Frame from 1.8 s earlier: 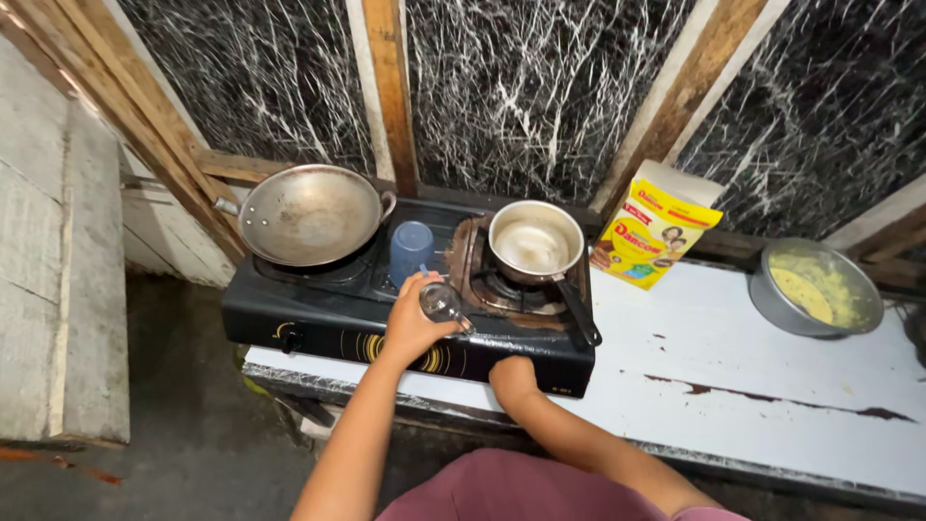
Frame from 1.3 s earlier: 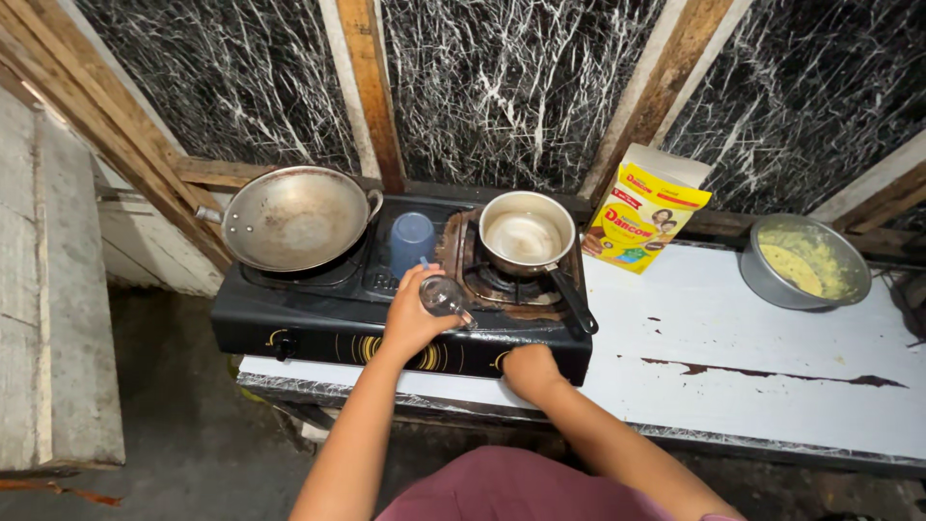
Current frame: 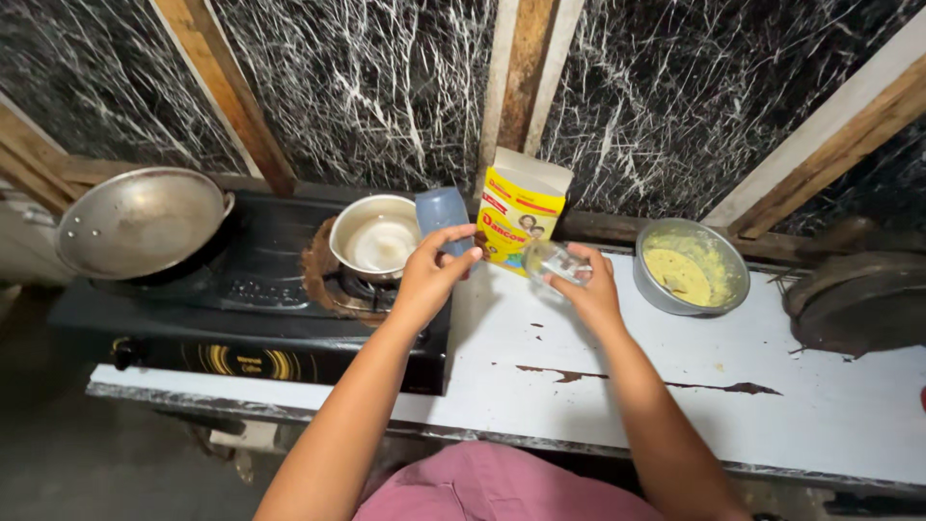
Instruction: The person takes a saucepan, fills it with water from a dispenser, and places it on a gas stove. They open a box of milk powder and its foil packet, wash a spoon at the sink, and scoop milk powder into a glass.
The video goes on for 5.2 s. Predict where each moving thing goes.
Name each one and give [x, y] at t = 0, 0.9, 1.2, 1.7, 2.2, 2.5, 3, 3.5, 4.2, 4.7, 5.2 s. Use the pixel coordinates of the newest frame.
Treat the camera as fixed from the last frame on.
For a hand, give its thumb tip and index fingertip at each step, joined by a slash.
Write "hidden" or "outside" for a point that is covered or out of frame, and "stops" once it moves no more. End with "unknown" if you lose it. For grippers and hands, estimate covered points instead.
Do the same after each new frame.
clear glass mug: [554, 268] [561, 329] [569, 327] stops
blue plastic cup: [444, 220] [529, 296] [531, 310] [522, 337] stops
yellow Dancow milk powder box: [519, 214] [519, 214] [519, 214] [519, 214] [519, 214] [524, 219] [518, 221] [535, 223] [536, 221] [534, 229] [532, 242]
silver foil packet: hidden hidden hidden hidden hidden hidden hidden hidden [554, 207] [539, 217] [515, 251]
left hand: [479, 254]/[475, 231] [488, 277]/[495, 270] [492, 292]/[499, 299] [508, 340]/[492, 328] [502, 333]/[491, 326] [500, 323]/[499, 319] [503, 288]/[505, 288] [530, 218]/[526, 223] [502, 223]/[497, 224] [518, 234]/[515, 217] [520, 257]/[517, 248]
right hand: [549, 281]/[572, 250] [563, 319]/[557, 275] [554, 300]/[549, 294] [533, 319]/[533, 315] [531, 305]/[535, 300] [554, 231]/[567, 193] [553, 222]/[555, 210] [569, 230]/[568, 216] [575, 244]/[567, 229] [551, 211]/[540, 207] [531, 249]/[517, 234]

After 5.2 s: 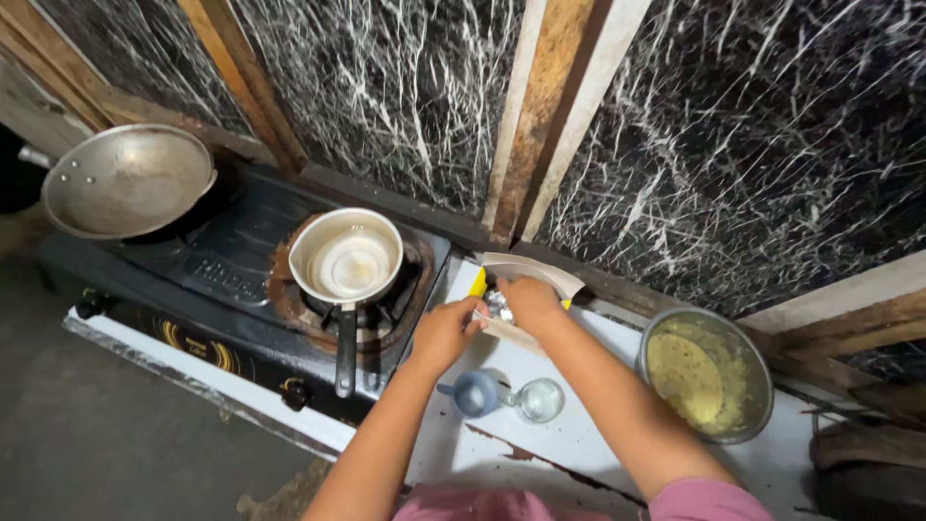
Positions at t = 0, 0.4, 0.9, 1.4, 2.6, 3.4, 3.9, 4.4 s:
yellow Dancow milk powder box: [514, 304] [522, 307] [525, 306] [535, 294] [534, 248] [537, 255] stops
silver foil packet: [498, 304] [512, 298] [525, 297] [568, 263] [604, 261] [514, 333] [520, 329] [531, 337]
left hand: [484, 326]/[484, 315] [488, 328]/[466, 282] [489, 316]/[486, 272] [495, 318]/[488, 279] [508, 271]/[493, 217] [494, 288]/[470, 267] [498, 306]/[484, 290] [512, 340]/[505, 314]
right hand: [518, 305]/[508, 284] [530, 294]/[517, 279] [541, 284]/[520, 271] [603, 254]/[592, 231] [658, 253]/[646, 215] [535, 327]/[528, 303] [538, 327]/[538, 297] [566, 355]/[563, 328]

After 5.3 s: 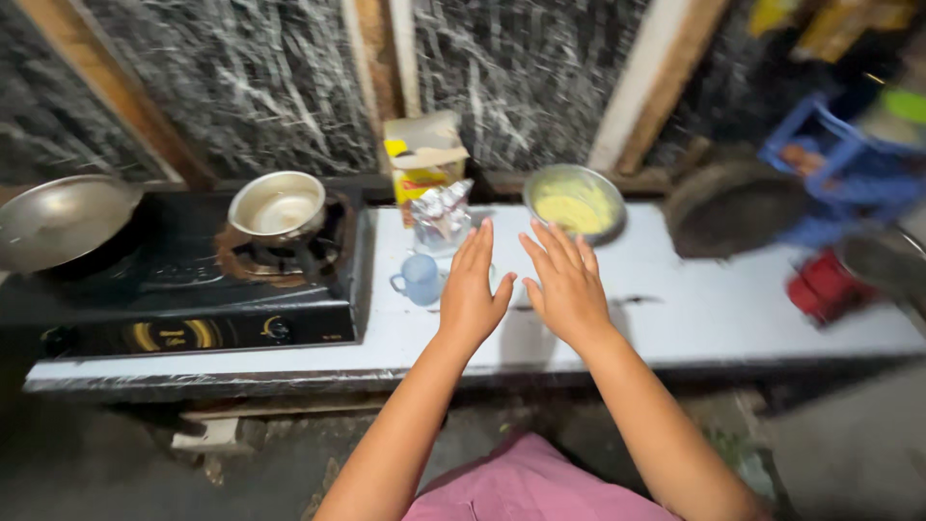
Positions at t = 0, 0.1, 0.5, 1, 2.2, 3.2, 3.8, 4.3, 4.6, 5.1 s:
left hand: [512, 275]/[486, 223] [540, 292]/[512, 235] [725, 377]/[717, 305] outside outside unknown
right hand: [525, 284]/[523, 238] [545, 302]/[546, 253] [724, 381]/[751, 324] outside outside outside outside unknown

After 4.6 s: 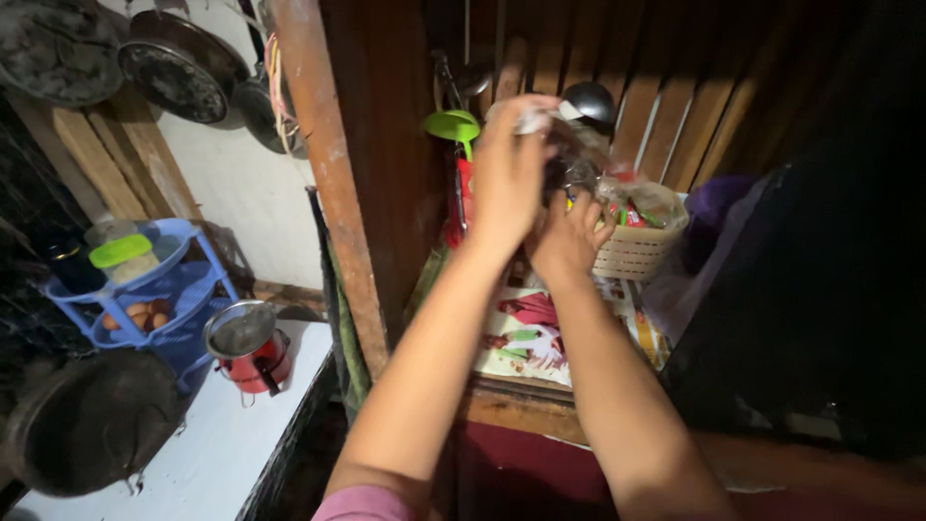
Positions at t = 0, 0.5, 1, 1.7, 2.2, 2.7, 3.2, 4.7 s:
colorful tea pouch: [586, 152] [514, 239] [484, 485] outside outside outside hidden hidden
left hand: [541, 119]/[553, 101] [438, 202]/[446, 186] [381, 434]/[389, 385] outside outside outside outside unknown
right hand: [535, 230]/[559, 194] [529, 215]/[527, 205] [513, 327]/[499, 309] outside outside outside outside unknown

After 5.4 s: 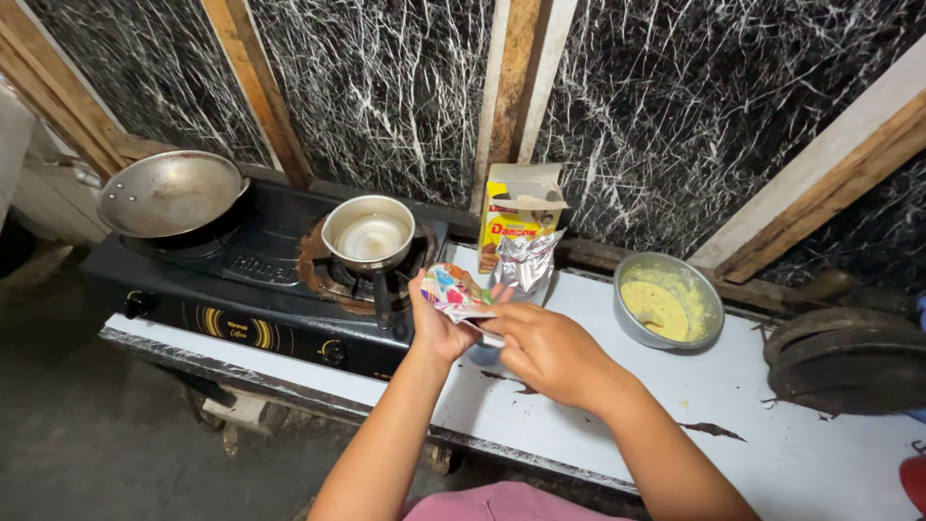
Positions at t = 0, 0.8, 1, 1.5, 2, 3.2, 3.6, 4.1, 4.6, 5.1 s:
colorful tea pouch: [459, 295] [467, 304] [471, 287] [479, 288] [483, 307] [481, 308] [476, 337] [446, 375] [442, 357] [453, 307]
tea bag: hidden hidden hidden hidden hidden [517, 306] [538, 276] [490, 325] [478, 338] hidden
left hand: [420, 269]/[474, 269] [411, 257]/[466, 271] [407, 248]/[471, 253] [412, 250]/[462, 253] [427, 255]/[456, 266] [424, 282]/[478, 285] [411, 302]/[466, 305] [396, 337]/[455, 350] [387, 324]/[446, 326] [405, 281]/[473, 293]
right hand: [508, 347]/[489, 323] [492, 354]/[497, 299] [512, 327]/[511, 302] [500, 326]/[504, 294] [481, 331]/[474, 306] [529, 303]/[529, 300] [561, 271]/[562, 269] [500, 320]/[503, 320] [486, 351]/[470, 324] [449, 316]/[452, 290]

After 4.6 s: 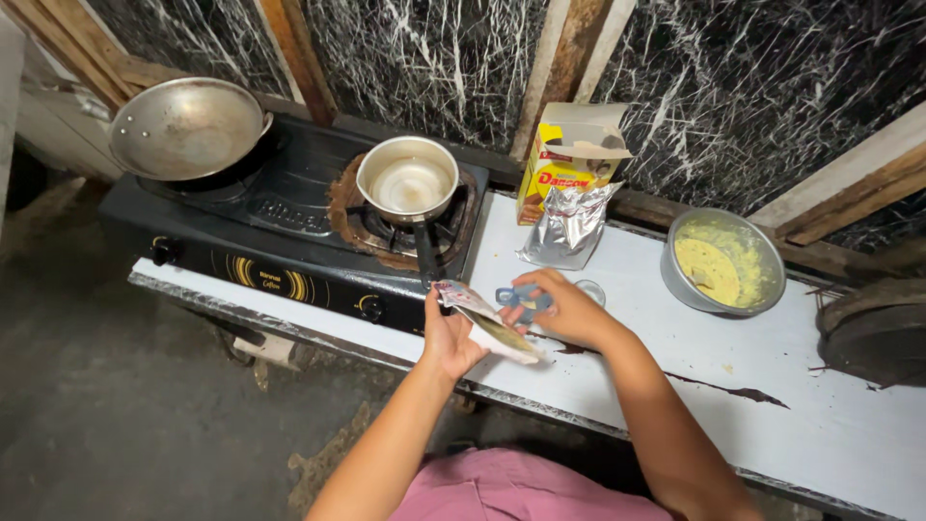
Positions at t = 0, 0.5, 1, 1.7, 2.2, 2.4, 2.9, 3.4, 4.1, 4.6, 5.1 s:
colorful tea pouch: [488, 321] [512, 276] [558, 330] outside outside outside outside hidden hidden hidden hidden
left hand: [430, 286]/[490, 288] [453, 242]/[526, 257] [522, 280]/[489, 217] outside outside outside outside unknown
right hand: [536, 318]/[519, 289] [518, 292]/[521, 263] [608, 311]/[603, 295] outside outside outside outside unknown

